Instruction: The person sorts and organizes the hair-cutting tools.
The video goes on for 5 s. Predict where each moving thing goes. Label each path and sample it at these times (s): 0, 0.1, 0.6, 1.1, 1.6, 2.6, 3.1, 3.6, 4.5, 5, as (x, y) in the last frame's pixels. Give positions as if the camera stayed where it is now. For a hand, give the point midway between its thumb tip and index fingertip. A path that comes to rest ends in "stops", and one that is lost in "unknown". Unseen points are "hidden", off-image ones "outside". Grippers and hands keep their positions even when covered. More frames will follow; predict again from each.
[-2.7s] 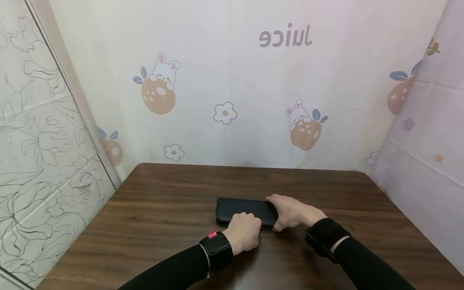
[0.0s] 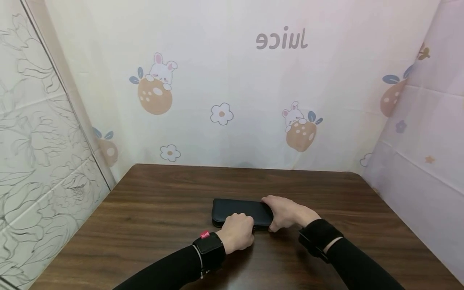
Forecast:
left hand: (256, 237) (257, 237) (259, 237) (258, 238) (256, 237) (244, 237) (242, 237) (240, 236) stops

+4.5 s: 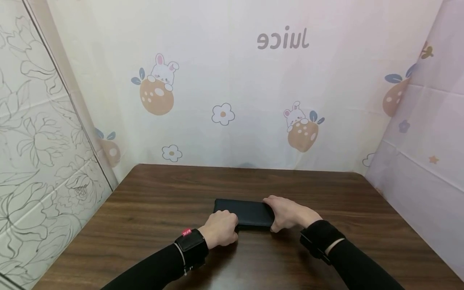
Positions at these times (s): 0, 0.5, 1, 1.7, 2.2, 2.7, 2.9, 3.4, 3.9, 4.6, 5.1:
left hand: (239, 237) (239, 235) (237, 235) (236, 236) (236, 235) (234, 235) (231, 234) (229, 234) (230, 235) (228, 235) (226, 233)

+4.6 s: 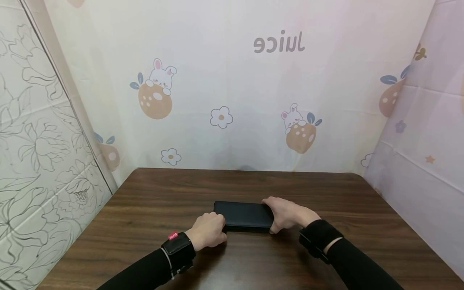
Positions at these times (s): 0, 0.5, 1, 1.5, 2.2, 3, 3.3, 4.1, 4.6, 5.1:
left hand: (227, 237) (225, 235) (223, 235) (223, 235) (221, 234) (220, 234) (219, 234) (219, 234) (217, 233) (216, 230)

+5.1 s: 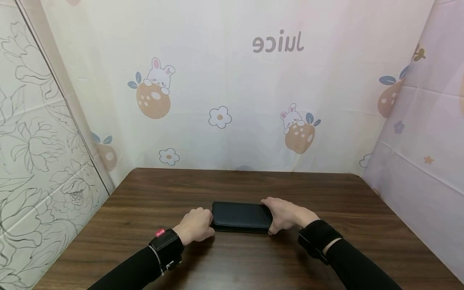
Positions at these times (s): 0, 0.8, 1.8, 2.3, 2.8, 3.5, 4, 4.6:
left hand: (215, 231) (215, 229) (214, 227) (213, 226) (213, 223) (214, 222) (214, 221) (212, 218)

